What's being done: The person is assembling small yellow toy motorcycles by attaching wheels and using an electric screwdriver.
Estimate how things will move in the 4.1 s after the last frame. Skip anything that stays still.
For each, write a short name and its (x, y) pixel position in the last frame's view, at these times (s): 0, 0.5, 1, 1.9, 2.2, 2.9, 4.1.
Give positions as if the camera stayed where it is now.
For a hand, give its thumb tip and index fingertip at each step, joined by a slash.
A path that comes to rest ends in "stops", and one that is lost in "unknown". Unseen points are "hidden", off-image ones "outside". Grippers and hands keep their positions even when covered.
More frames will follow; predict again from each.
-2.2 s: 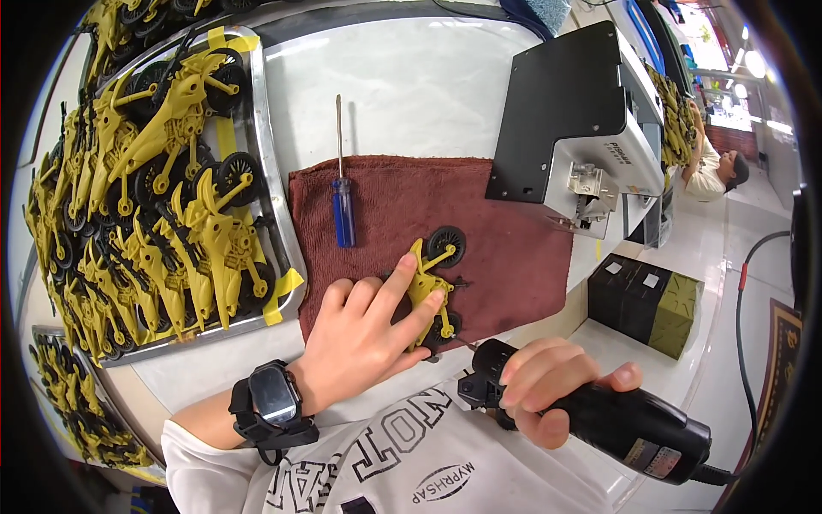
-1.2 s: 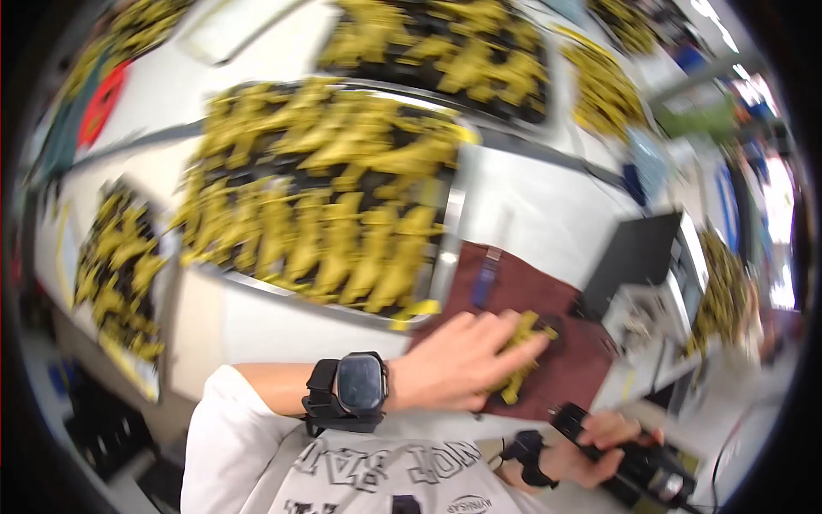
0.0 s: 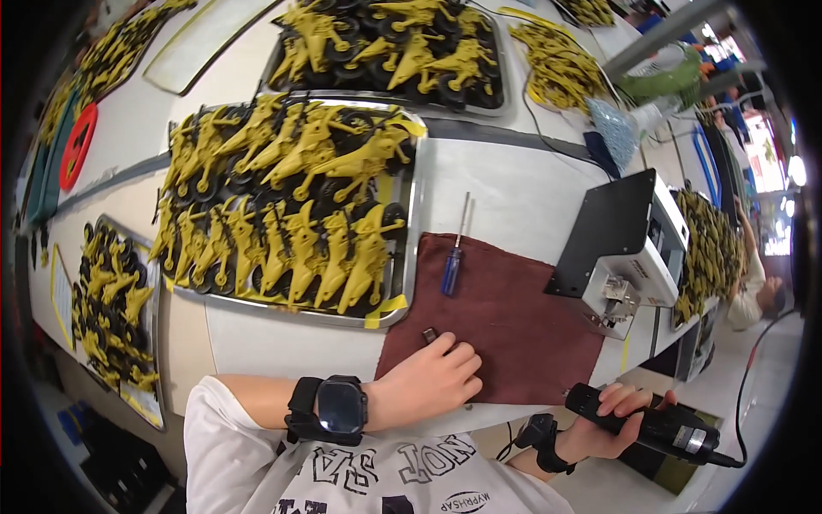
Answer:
black electric screwdriver: (645, 421) (640, 424) (640, 416) (711, 377) (713, 374) (603, 447) (620, 438)
yellow toy motorcycle: (369, 157) (369, 157) (482, 316) (457, 328) (456, 336) (471, 335) (473, 333)
black utility knife: (443, 356) (437, 292) stops
left hand: (455, 388)/(462, 380) (426, 273)/(449, 224) (472, 357)/(464, 277) (452, 372)/(488, 324) (454, 376)/(487, 333) (456, 379)/(483, 338) (455, 380)/(479, 349)
right hand: (643, 418)/(675, 385) (646, 417)/(667, 392) (639, 404)/(661, 382) (704, 344)/(729, 337) (708, 340)/(736, 332) (539, 440)/(626, 410) (569, 435)/(659, 400)

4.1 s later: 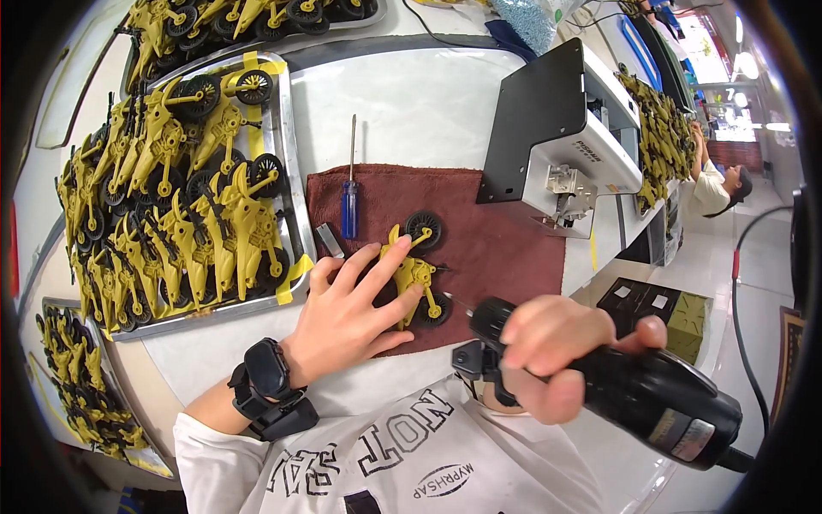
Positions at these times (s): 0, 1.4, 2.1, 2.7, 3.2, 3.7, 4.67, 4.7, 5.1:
black electric screwdriver: (614, 384) (669, 342) (587, 362) (545, 350) (663, 240) (600, 346) (584, 353) stops
left hand: (402, 334)/(415, 293) (397, 337)/(417, 291) (400, 336)/(412, 294) (393, 336)/(401, 302) (398, 334)/(415, 290) (411, 337)/(414, 290) (403, 335)/(402, 321) (403, 334)/(402, 321) (406, 342)/(410, 316)
right hand: (542, 392)/(655, 322) (682, 343)/(727, 290) (499, 367)/(624, 279) (420, 302)/(475, 255) (626, 211)/(669, 186) (591, 382)/(653, 260) (580, 388)/(643, 265) (579, 387)/(642, 264) (575, 400)/(651, 272)

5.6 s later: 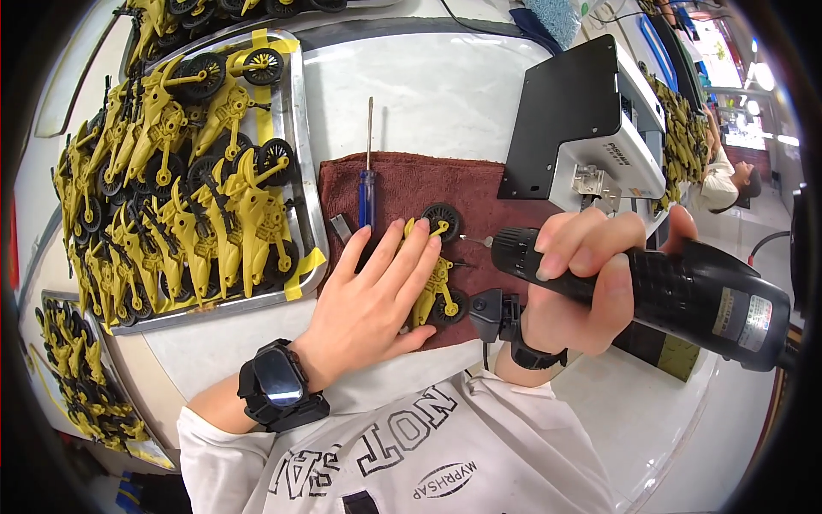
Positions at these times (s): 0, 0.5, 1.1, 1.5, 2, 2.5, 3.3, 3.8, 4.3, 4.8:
black electric screwdriver: (642, 289) (634, 262) (639, 276) (623, 253) (587, 220) (583, 253) (635, 311) (701, 351) (716, 233) (715, 234)
yellow toy motorcycle: (430, 267) (430, 265) (433, 265) (438, 261) (431, 257) (390, 188) (390, 188) (433, 184) (416, 283) (435, 279)
left hand: (427, 327)/(434, 240) (431, 319)/(432, 233) (426, 233)/(427, 218) (428, 234)/(426, 222) (432, 236)/(426, 222) (379, 363)/(362, 350) (348, 401)/(384, 372) (407, 176)/(439, 148) (441, 321)/(410, 189) (420, 281)/(443, 189)
right hand: (631, 274)/(684, 199) (618, 249)/(675, 165) (658, 292)/(700, 214) (649, 276)/(684, 186) (584, 235)/(636, 144) (538, 245)/(607, 146) (633, 345)/(717, 222) (719, 353)/(749, 307) (702, 192)/(730, 176) (702, 194)/(727, 173)

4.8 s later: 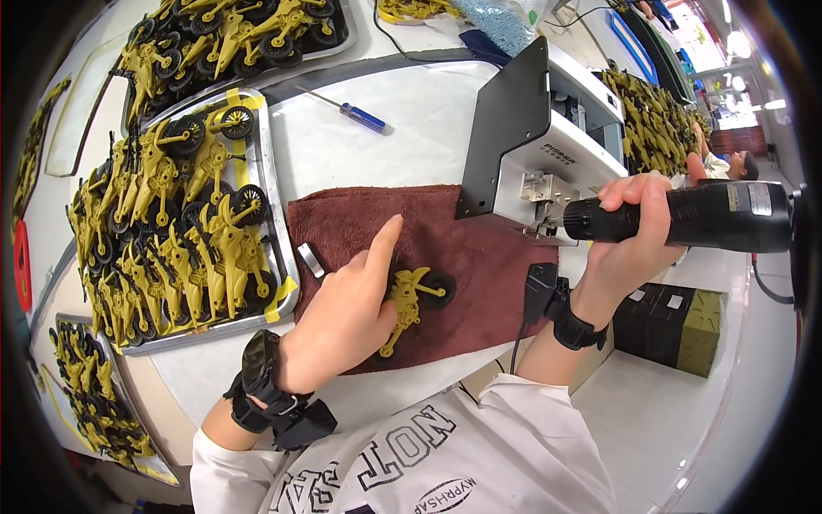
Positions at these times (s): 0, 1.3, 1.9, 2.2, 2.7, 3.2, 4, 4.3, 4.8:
black electric screwdriver: (681, 216) (501, 400) (442, 401) (446, 416) (608, 320) (546, 302) (621, 298) (615, 313) (612, 324)
yellow toy motorcycle: (401, 301) (398, 276) (395, 272) (401, 274) (320, 326) (142, 457) (136, 423) hidden hidden
black utility knife: (312, 262) (312, 262) (312, 262) (312, 262) (312, 262) (312, 262) (312, 262) (312, 262) (366, 293)
metal tray of yellow toy motorcycles: (103, 396) (103, 396) (103, 396) (103, 396) (103, 396) (103, 396) (103, 363) (97, 370) (97, 370)
left hand: (387, 303)/(396, 218) (388, 333)/(412, 257) (384, 325)/(405, 257) (387, 320)/(409, 252) (319, 401)/(280, 354) (155, 456)/(137, 467) (152, 446)/(138, 453) (294, 400)/(289, 371) (392, 334)/(397, 321)
right hand: (654, 176)/(686, 147) (425, 417)/(543, 355) (377, 391)/(449, 361) (384, 389)/(427, 354) (653, 304)/(642, 293) (591, 272)/(577, 267) (601, 279)/(623, 244) (602, 299)/(630, 258) (598, 310)/(624, 272)

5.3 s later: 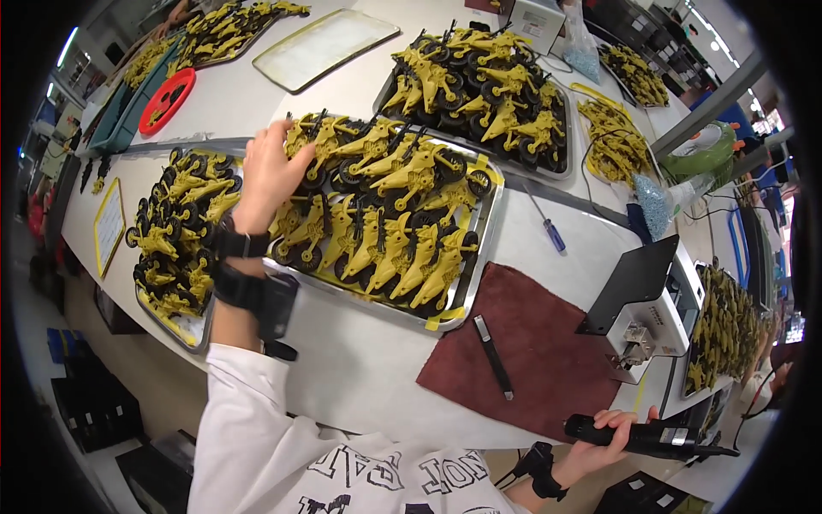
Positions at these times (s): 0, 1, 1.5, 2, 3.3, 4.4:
black electric screwdriver: (636, 437) (629, 441) (625, 437) (620, 434) (633, 427) (713, 412)
yellow toy motorcycle: (294, 139) (517, 329) (524, 320) (526, 323) (526, 323) (516, 339)
black utility knife: (493, 356) (493, 356) (493, 356) (503, 374) (500, 372) (498, 394)
left hand: (308, 148)/(293, 126) (498, 376)/(495, 317) (495, 351)/(525, 315) (485, 375)/(512, 329) (475, 345)/(517, 319) (491, 369)/(528, 332)
right hand: (632, 424)/(657, 407) (621, 427)/(650, 412) (615, 426)/(642, 407) (608, 422)/(636, 401) (617, 402)/(649, 395) (721, 385)/(742, 373)

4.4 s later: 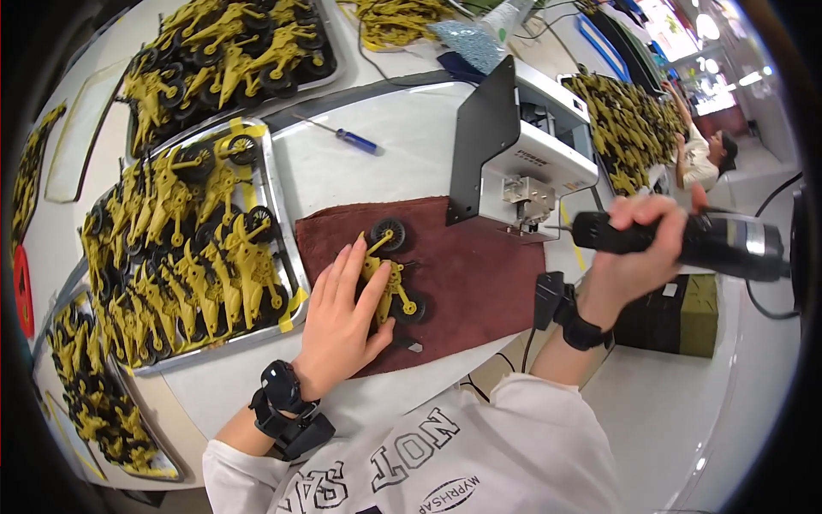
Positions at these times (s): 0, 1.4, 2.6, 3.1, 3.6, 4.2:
black electric screwdriver: (681, 240) (549, 392) (525, 388) (630, 268) (538, 349) (527, 337)
left hand: (383, 320)/(387, 264) (397, 335)/(404, 280) (388, 334)/(397, 286) (393, 335)/(403, 286) (394, 336)/(406, 297) (394, 335)/(406, 296)
right hand: (676, 207)/(694, 179) (468, 404)/(574, 317) (517, 397)/(490, 356) (602, 245)/(651, 194) (473, 343)/(558, 274) (461, 326)/(524, 275)

